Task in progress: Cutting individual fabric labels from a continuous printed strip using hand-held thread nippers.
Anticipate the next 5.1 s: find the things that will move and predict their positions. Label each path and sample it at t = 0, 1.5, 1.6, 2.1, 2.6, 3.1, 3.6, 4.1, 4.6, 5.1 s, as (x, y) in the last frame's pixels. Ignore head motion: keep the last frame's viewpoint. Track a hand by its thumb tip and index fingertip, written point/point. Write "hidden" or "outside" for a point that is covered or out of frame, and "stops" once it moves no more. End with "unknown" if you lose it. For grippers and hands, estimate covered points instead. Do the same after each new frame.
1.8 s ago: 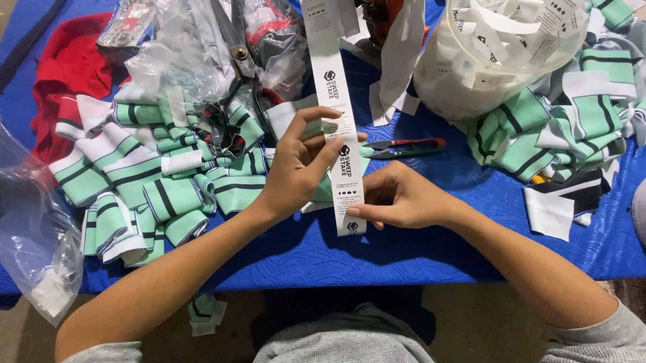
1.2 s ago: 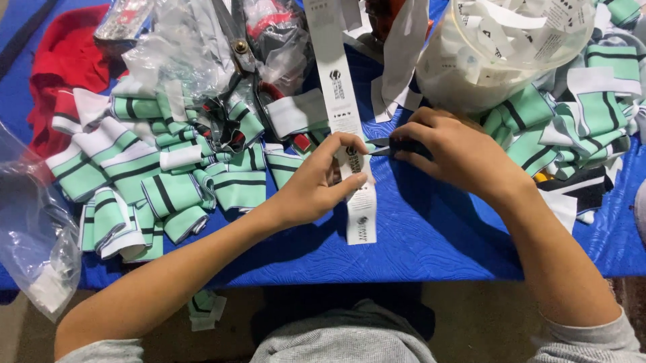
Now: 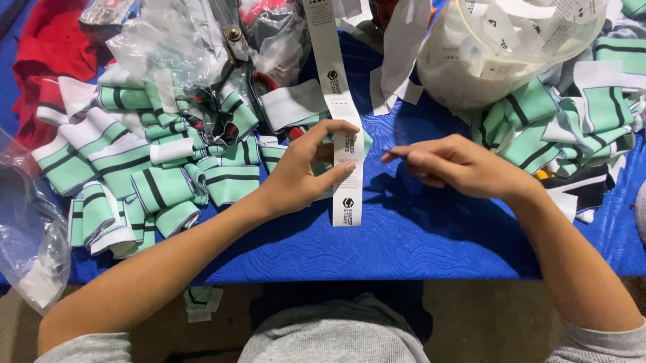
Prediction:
white printed label strip: (341, 109) (353, 119) (353, 120) (353, 129) stops
red and black thread nippers: (404, 155) (388, 174) (388, 174) (386, 180) (384, 177) stops
left hand: (353, 167)/(357, 132) (359, 182)/(373, 157) (360, 182)/(376, 155) (361, 196)/(378, 170) (362, 193)/(377, 164) stops
right hand: (416, 153)/(388, 161) (380, 179)/(358, 166) (381, 181)/(361, 170) (383, 185)/(364, 176) (380, 185)/(391, 204) (377, 183)/(404, 203) stops

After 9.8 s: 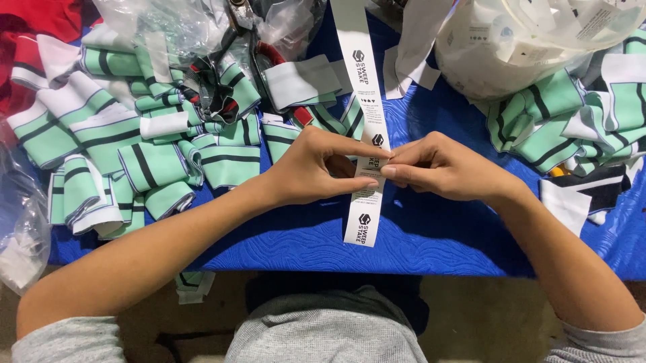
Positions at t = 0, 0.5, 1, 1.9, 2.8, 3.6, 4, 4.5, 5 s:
white printed label strip: (372, 119) (374, 119) (374, 120) (373, 120) (374, 122) (355, 100) (354, 95) (350, 75) (354, 68)
red and black thread nippers: (382, 168) (379, 170) (377, 171) (372, 171) (371, 172) (401, 133) (427, 145) stops
left hand: (375, 186)/(392, 152) (374, 186)/(391, 153) (374, 187)/(391, 152) (373, 186)/(390, 151) (373, 186)/(390, 151) (368, 159)/(376, 115) (367, 152)/(376, 111) (368, 152)/(376, 126) (370, 151)/(377, 113)
right hand: (382, 173)/(407, 197) (381, 174)/(402, 199) (382, 174)/(405, 196) (381, 176)/(399, 198) (377, 175)/(399, 198) (393, 136)/(380, 118) (373, 172)/(383, 163) (376, 158)/(387, 136) (567, 32)/(611, 35)

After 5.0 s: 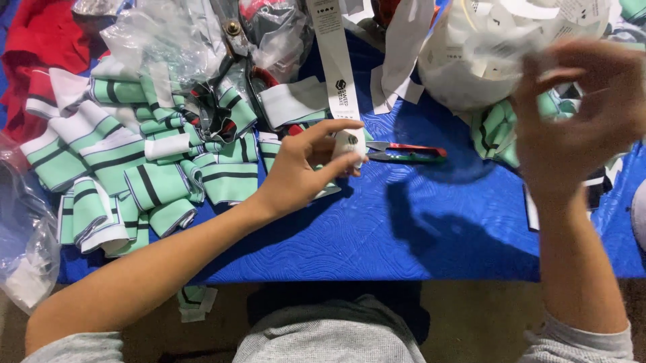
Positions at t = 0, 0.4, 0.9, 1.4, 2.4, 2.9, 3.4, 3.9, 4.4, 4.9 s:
white printed label strip: (340, 89) (342, 87) (346, 104) (343, 99) (336, 121) (341, 130) (340, 127) (333, 149) (347, 140) (339, 139)
left hand: (359, 163)/(363, 128) (365, 182)/(360, 121) (373, 214)/(382, 153) (375, 207)/(366, 115) (332, 126)/(343, 104) (333, 132)/(328, 81) (336, 137)/(323, 79) (334, 129)/(331, 87) (357, 162)/(359, 129) (355, 174)/(344, 146)
right hand: (526, 51)/(563, 53) (498, 26)/(536, 78) (478, 34)/(517, 84) (362, 156)/(369, 173) (354, 232)/(366, 234) (355, 221)/(371, 229) (351, 168)/(362, 193) (337, 232)/(369, 243) (352, 193)/(366, 205) (400, 166)/(395, 132)

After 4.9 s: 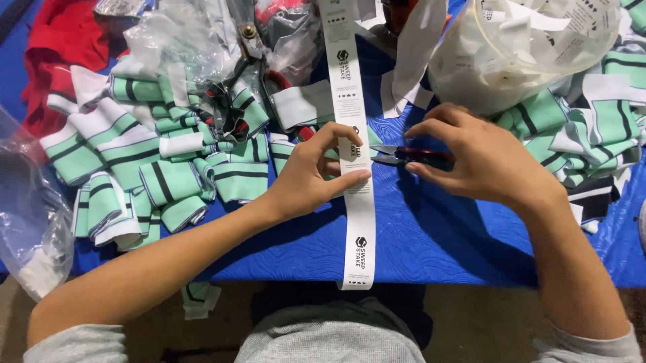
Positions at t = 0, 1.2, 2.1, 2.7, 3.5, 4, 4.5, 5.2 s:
white printed label strip: (352, 141) (325, 149) (359, 144) (367, 146) stops
red and black thread nippers: (414, 155) (394, 189) (401, 186) (388, 186) stops
left hand: (367, 176)/(357, 148) (332, 229)/(331, 189) (357, 189)/(368, 164) (361, 196)/(377, 165) (358, 197)/(379, 169) stops
right hand: (411, 170)/(407, 136) (395, 184)/(368, 203) (401, 193)/(380, 188) (384, 194)/(364, 180) stops

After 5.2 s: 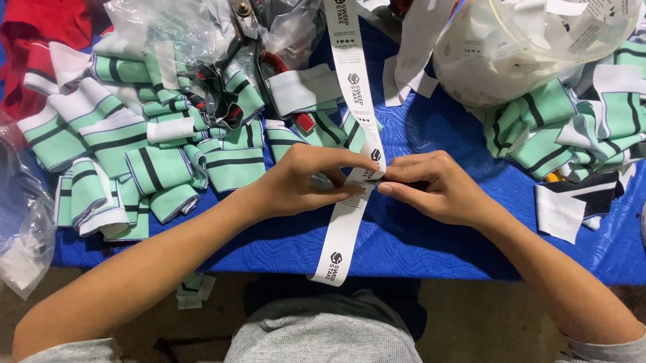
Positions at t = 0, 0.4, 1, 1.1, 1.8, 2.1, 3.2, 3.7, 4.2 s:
red and black thread nippers: (387, 180) (385, 181) (382, 182) (383, 182) (382, 181) (380, 182) (372, 184) stops

